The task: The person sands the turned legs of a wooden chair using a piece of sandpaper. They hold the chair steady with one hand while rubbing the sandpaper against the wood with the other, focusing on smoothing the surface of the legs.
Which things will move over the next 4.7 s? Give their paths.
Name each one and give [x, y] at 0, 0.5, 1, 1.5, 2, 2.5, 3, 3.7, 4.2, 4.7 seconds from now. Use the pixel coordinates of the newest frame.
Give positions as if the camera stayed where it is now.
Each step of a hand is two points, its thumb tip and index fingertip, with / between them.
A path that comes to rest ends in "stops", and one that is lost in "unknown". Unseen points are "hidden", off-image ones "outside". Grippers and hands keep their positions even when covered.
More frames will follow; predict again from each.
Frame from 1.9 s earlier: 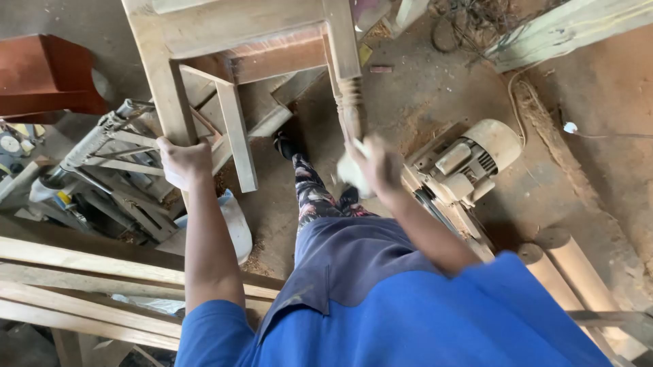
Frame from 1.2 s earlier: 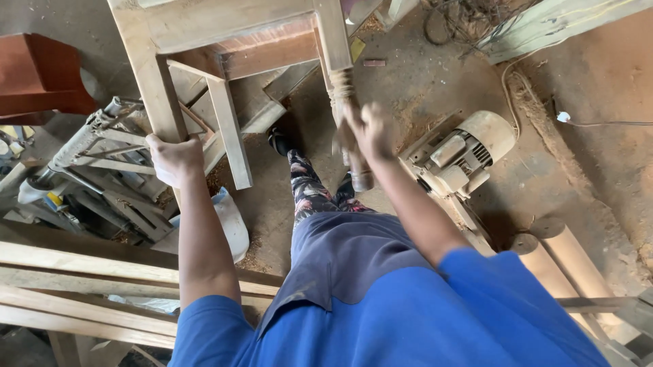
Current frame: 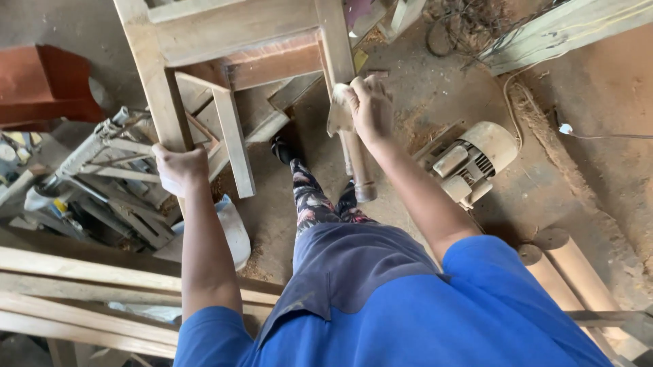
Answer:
small piece of reddish sandpaper with pale backing: [340, 112] [353, 165] [360, 176] [352, 166] [355, 180] [341, 171] [333, 112] [345, 161] [356, 189] [354, 183]
right hand: [342, 91]/[355, 95] [353, 156]/[371, 152] [358, 150]/[367, 170] [349, 150]/[366, 154] [354, 163]/[372, 150] [329, 144]/[324, 137] [320, 125]/[316, 125] [355, 137]/[354, 139] [355, 159]/[369, 137] [351, 153]/[367, 127]

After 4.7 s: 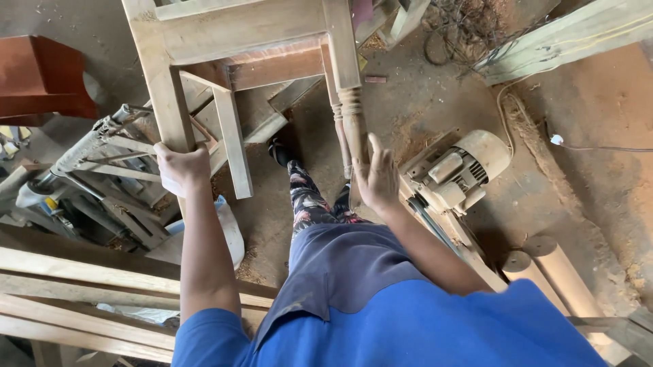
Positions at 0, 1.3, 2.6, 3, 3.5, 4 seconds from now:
small piece of reddish sandpaper with pale backing: [357, 188] [347, 117] [342, 128] [343, 106] [341, 102] [337, 125]
right hand: [356, 158]/[372, 134] [348, 78]/[359, 54] [361, 90]/[368, 68] [352, 58]/[362, 39] [346, 53]/[354, 38] [335, 82]/[339, 69]

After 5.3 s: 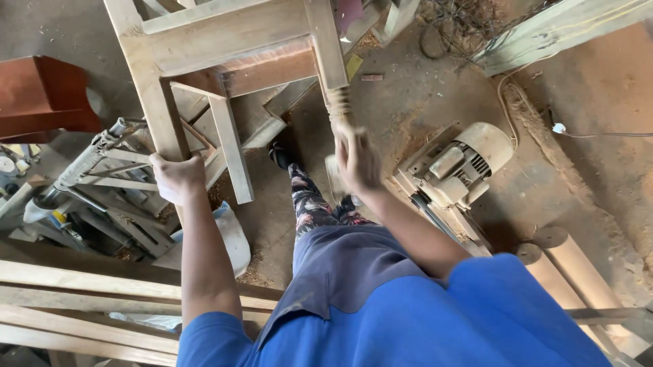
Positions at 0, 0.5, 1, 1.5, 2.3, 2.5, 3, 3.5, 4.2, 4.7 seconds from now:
small piece of reddish sandpaper with pale backing: [336, 173] [334, 166] [335, 144] [426, 193] [406, 169] [382, 180] [336, 186] [341, 147] [355, 175] [337, 140]
left hand: [193, 160]/[166, 159] [191, 159]/[166, 158] [194, 159]/[168, 159] [335, 127]/[329, 94] [369, 158]/[361, 161] [377, 190]/[367, 196] [193, 146]/[150, 149] [189, 142]/[162, 150] stops
right hand: [335, 141]/[337, 130] [339, 127]/[341, 117] [337, 108]/[338, 93] [424, 175]/[411, 178] [407, 165]/[404, 167] [388, 163]/[385, 156] [331, 215]/[343, 161] [335, 158]/[331, 140] [343, 175]/[341, 163] [337, 151]/[322, 132]

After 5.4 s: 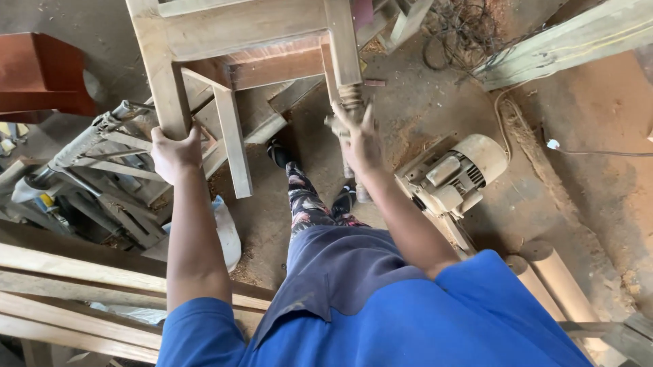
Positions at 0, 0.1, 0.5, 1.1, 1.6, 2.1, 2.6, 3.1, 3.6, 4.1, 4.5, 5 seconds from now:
small piece of reddish sandpaper with pale backing: [338, 124] [345, 155] [337, 107] [345, 133] [338, 127] [357, 114] [358, 107] [344, 115] [335, 119] [334, 115] [345, 146] [345, 143]
right hand: [341, 132]/[331, 103] [345, 154]/[336, 128] [338, 115]/[334, 87] [336, 146]/[335, 120] [328, 137]/[333, 107] [338, 114]/[340, 96] [344, 107]/[341, 94] [336, 119]/[334, 104] [341, 125]/[335, 103] [338, 127]/[334, 101] [341, 155]/[333, 127] [339, 147]/[370, 109]

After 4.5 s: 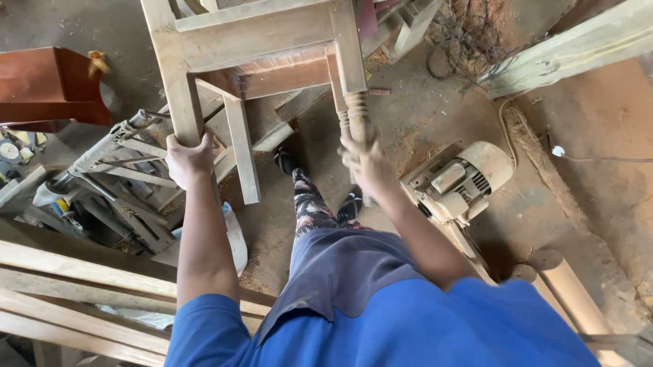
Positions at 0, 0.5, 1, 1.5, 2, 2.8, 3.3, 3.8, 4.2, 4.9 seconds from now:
small piece of reddish sandpaper with pale backing: [350, 151] [350, 148] [353, 162] [358, 171] [381, 193] [393, 164] [353, 147] [357, 155] [387, 144] [368, 137]
left hand: [209, 133]/[184, 140] [210, 133]/[183, 139] [209, 133]/[185, 140] [210, 134]/[185, 141] [207, 130]/[173, 126] [391, 155]/[389, 153] [330, 124]/[344, 132] [350, 141]/[354, 141] [381, 133]/[377, 132] [380, 152]/[382, 123]
right hand: [346, 159]/[339, 133] [344, 152]/[374, 115] [347, 167]/[348, 134] [348, 179]/[370, 137] [378, 194]/[371, 179] [384, 176]/[393, 163] [355, 133]/[358, 137] [374, 141]/[370, 141] [385, 142]/[396, 133] [378, 128]/[377, 124]

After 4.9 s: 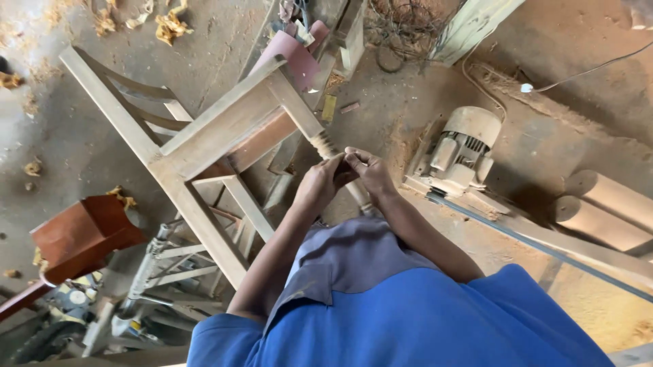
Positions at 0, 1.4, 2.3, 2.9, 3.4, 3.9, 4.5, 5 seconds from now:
small piece of reddish sandpaper with pale backing: [344, 166] [351, 144] [349, 138] [345, 145] [345, 141] [352, 135] [351, 136] [328, 157]
left hand: [356, 177]/[348, 152] [268, 94]/[242, 80] [266, 90]/[241, 78] [263, 90]/[242, 79] [263, 90]/[243, 79] [261, 90]/[242, 79] [260, 92]/[242, 80] [262, 98]/[243, 84]
right hand: [349, 155]/[348, 151] [348, 143]/[351, 143] [349, 137]/[353, 136] [344, 146]/[345, 143] [346, 143]/[347, 141] [349, 133]/[372, 114] [352, 135]/[356, 136] [326, 154]/[329, 161]

